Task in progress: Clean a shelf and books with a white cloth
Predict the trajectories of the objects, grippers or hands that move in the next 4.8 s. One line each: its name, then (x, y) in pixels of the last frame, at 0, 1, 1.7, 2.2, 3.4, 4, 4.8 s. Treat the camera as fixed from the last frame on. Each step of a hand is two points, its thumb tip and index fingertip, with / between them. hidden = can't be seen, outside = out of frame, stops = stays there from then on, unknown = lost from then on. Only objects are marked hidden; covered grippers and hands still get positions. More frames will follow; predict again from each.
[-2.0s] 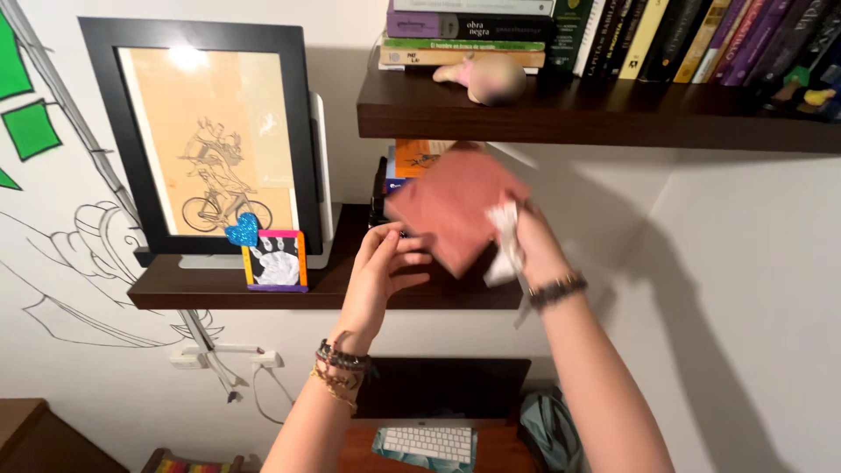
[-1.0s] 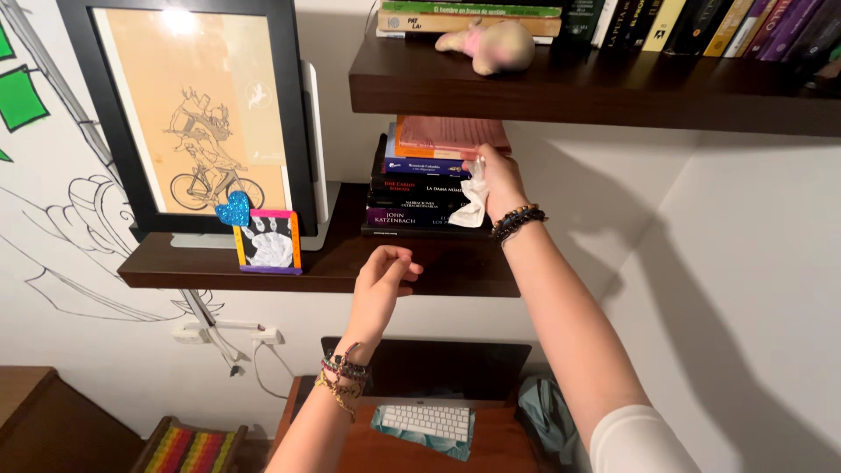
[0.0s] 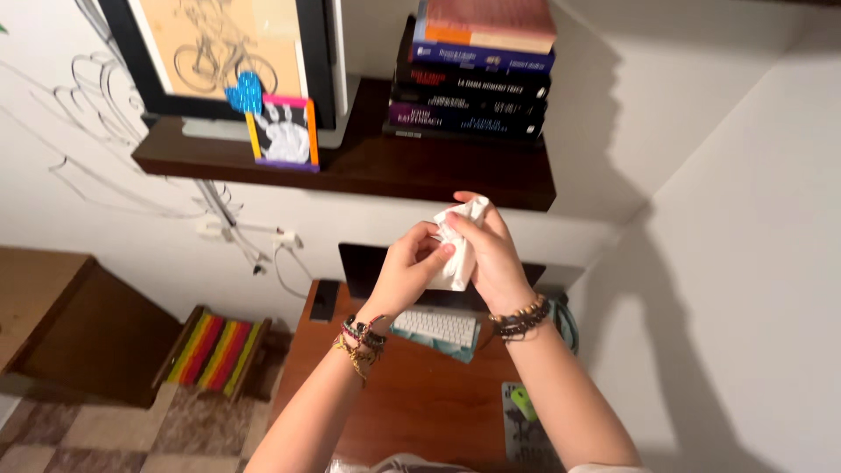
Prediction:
white cloth: (456, 244) (514, 164) (470, 173) stops
small colorful handprint frame with blue heart: (282, 133) (282, 133) (282, 133) (266, 125) (15, 171) outside outside
black-framed bicycle drawing with stand: (223, 46) (223, 46) (223, 46) (223, 46) outside outside outside
left hand: (457, 249)/(449, 238) (395, 260)/(405, 264) (260, 166)/(249, 157) (246, 136)/(245, 134) (62, 217)/(32, 182) outside outside
right hand: (446, 215)/(456, 194) (521, 185)/(517, 189) (330, 164)/(335, 142) (307, 131)/(316, 127) (318, 16)/(341, 6) (288, 24)/(323, 17) (113, 107)/(131, 52)

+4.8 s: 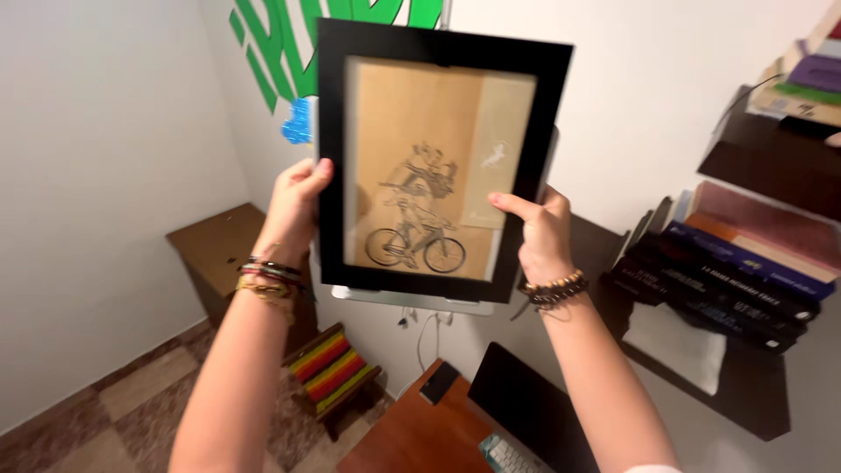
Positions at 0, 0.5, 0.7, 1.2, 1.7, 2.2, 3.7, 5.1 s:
white cloth: (675, 344) (675, 344) (675, 344) hidden hidden hidden hidden (617, 307)
small colorful handprint frame with blue heart: (305, 129) (198, 234) (235, 301) (371, 392) (415, 459) (419, 465) outside outside
black-framed bicycle drawing with stand: (435, 168) (325, 263) (343, 322) (421, 436) outside outside outside outside
left hand: (335, 158)/(334, 178) (261, 294)/(246, 274) (283, 350)/(264, 339) (370, 442)/(361, 421) outside outside outside (601, 351)/(608, 349)
right hand: (482, 196)/(505, 172) (392, 281)/(409, 263) (400, 336)/(414, 318) (456, 456)/(471, 441) outside outside outside (588, 305)/(600, 279)

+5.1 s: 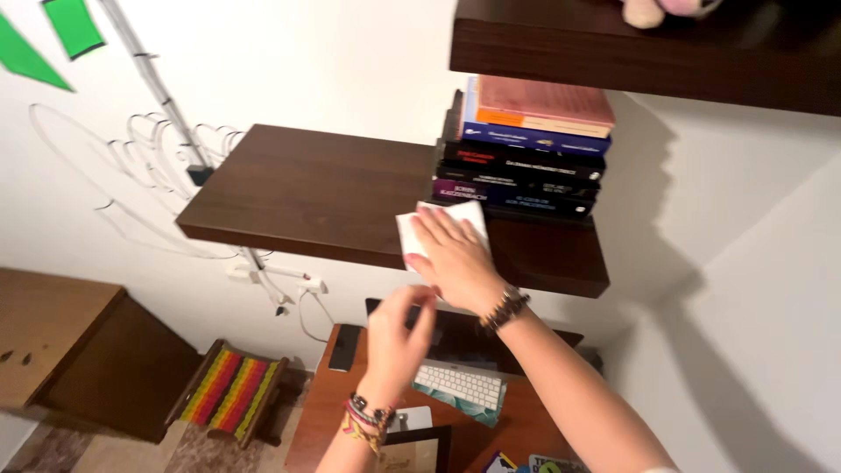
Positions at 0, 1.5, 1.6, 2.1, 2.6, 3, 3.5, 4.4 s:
white cloth: (443, 233) (377, 151) (363, 147) (278, 134) (228, 145) (204, 201) (324, 228) (656, 253)
left hand: (432, 303)/(438, 298) (314, 252)/(239, 238) (317, 252)/(240, 240) (313, 249)/(242, 242) (312, 251)/(243, 242) (307, 268)/(243, 238) (316, 277)/(264, 251) (345, 275)/(292, 248)
right hand: (408, 253)/(413, 215) (338, 152)/(357, 136) (326, 152)/(338, 135) (245, 145)/(249, 124) (185, 159)/(188, 135) (158, 225)/(152, 194) (282, 252)/(290, 211) (656, 269)/(656, 255)

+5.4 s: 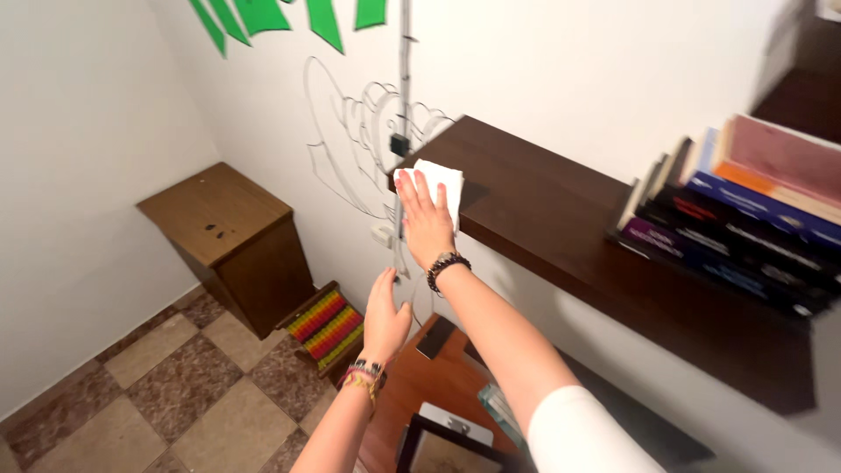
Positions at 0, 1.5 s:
white cloth: (432, 193) (801, 385)
left hand: (406, 308)/(395, 269) (493, 377)/(496, 355)
right hand: (403, 217)/(397, 179) (801, 399)/(785, 364)

